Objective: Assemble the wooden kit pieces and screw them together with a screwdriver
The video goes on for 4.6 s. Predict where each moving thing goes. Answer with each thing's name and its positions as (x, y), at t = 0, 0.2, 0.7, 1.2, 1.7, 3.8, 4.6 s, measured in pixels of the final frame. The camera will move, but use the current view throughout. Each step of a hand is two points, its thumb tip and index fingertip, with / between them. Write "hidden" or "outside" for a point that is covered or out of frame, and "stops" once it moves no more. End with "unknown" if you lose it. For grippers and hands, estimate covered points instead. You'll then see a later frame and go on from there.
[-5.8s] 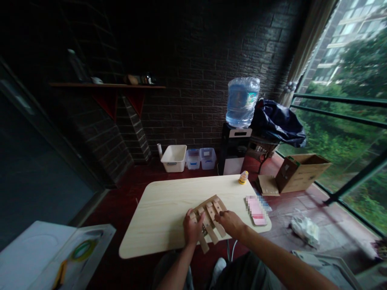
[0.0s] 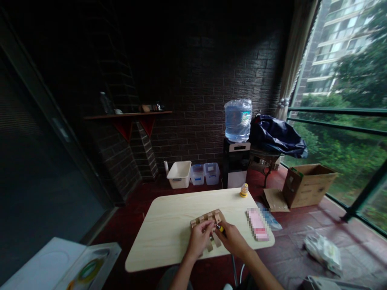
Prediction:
yellow and black screwdriver: (220, 228) (221, 226) (223, 227) (239, 220) (227, 222) (218, 210) hidden
right hand: (217, 228)/(216, 230) (217, 229)/(215, 229) (221, 232)/(217, 230) (238, 221)/(237, 226) (227, 225)/(225, 223) (219, 214)/(218, 213) (217, 215)/(217, 213)

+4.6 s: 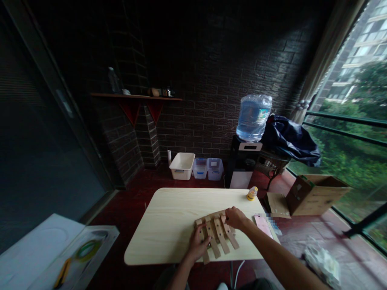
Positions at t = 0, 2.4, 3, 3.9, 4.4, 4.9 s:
yellow and black screwdriver: hidden hidden (227, 230) (243, 236) stops
right hand: (229, 221)/(228, 218) (221, 223)/(220, 220) (228, 237)/(225, 235) (243, 241)/(238, 235) (245, 240)/(239, 234) (243, 242)/(239, 237)

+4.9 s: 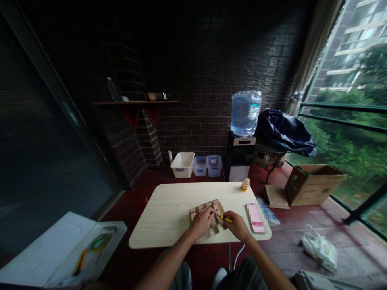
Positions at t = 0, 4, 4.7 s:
yellow and black screwdriver: (227, 219) hidden (210, 216)
left hand: (212, 215)/(215, 217) (200, 225)/(199, 216) (200, 223)/(198, 217)

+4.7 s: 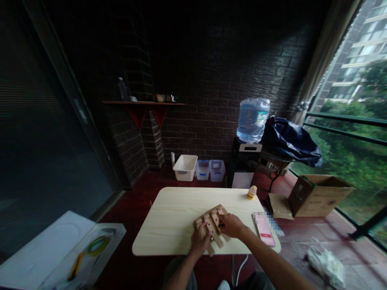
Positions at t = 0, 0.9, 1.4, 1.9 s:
right hand: (222, 228)/(219, 223) (213, 229)/(212, 231) (213, 228)/(212, 224) (211, 224)/(209, 222)

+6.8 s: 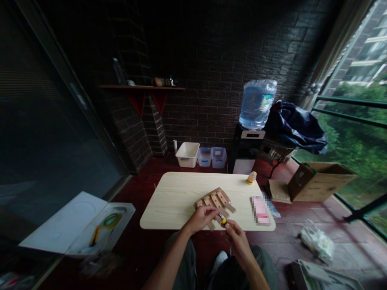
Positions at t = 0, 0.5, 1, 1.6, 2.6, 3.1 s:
yellow and black screwdriver: (224, 222) (227, 224) (223, 216) (218, 216) hidden hidden
left hand: (220, 212)/(220, 216) (196, 196)/(197, 195) (198, 218)/(199, 208) (206, 220)/(205, 214) (205, 219)/(206, 216) (207, 217)/(207, 218)
right hand: (227, 226)/(224, 223) (230, 226)/(226, 225) (226, 217)/(223, 223) (217, 218)/(215, 216) (209, 217)/(205, 217) unknown

